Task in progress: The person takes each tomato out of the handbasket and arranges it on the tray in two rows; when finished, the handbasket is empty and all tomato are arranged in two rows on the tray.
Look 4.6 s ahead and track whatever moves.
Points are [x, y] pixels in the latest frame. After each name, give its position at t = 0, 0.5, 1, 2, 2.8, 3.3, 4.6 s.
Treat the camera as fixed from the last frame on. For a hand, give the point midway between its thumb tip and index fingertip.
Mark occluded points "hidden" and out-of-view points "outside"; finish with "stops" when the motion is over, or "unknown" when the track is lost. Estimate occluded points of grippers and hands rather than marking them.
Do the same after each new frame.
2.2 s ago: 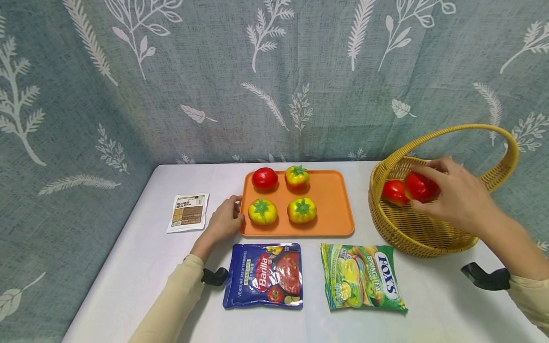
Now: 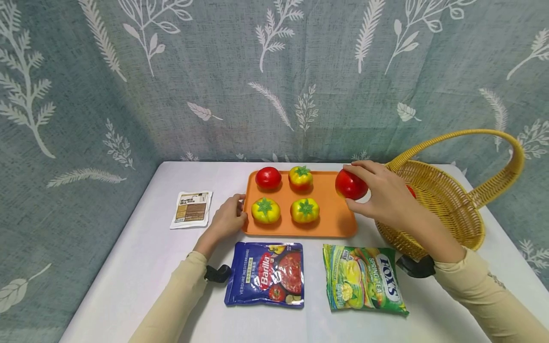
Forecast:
red tomato: [352, 184] [342, 178] [333, 173] [331, 178] stops
right hand: [338, 185] [327, 177] [320, 173] [319, 178] [325, 197] [332, 208] [388, 205]

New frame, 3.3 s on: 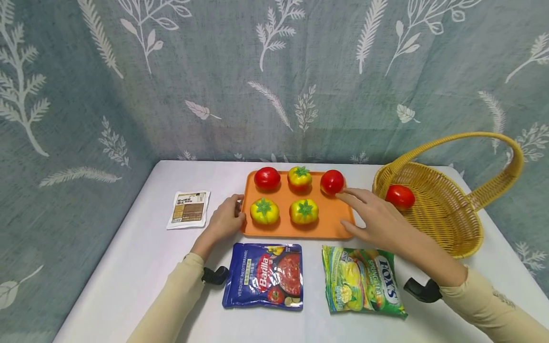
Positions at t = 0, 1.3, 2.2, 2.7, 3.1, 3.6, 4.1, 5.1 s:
red tomato: [400, 197] [400, 197] [400, 197] [400, 197] [400, 197] [399, 195] [400, 188] [414, 193]
right hand: [332, 209] [388, 206] [393, 182] [390, 181] [389, 183] [385, 191] [384, 190] [400, 193]

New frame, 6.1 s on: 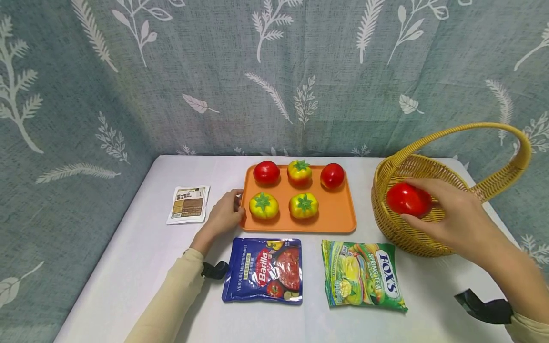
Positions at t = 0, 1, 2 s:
red tomato: [409, 200] [358, 198] [339, 204]
right hand: [396, 201] [346, 199] [328, 202]

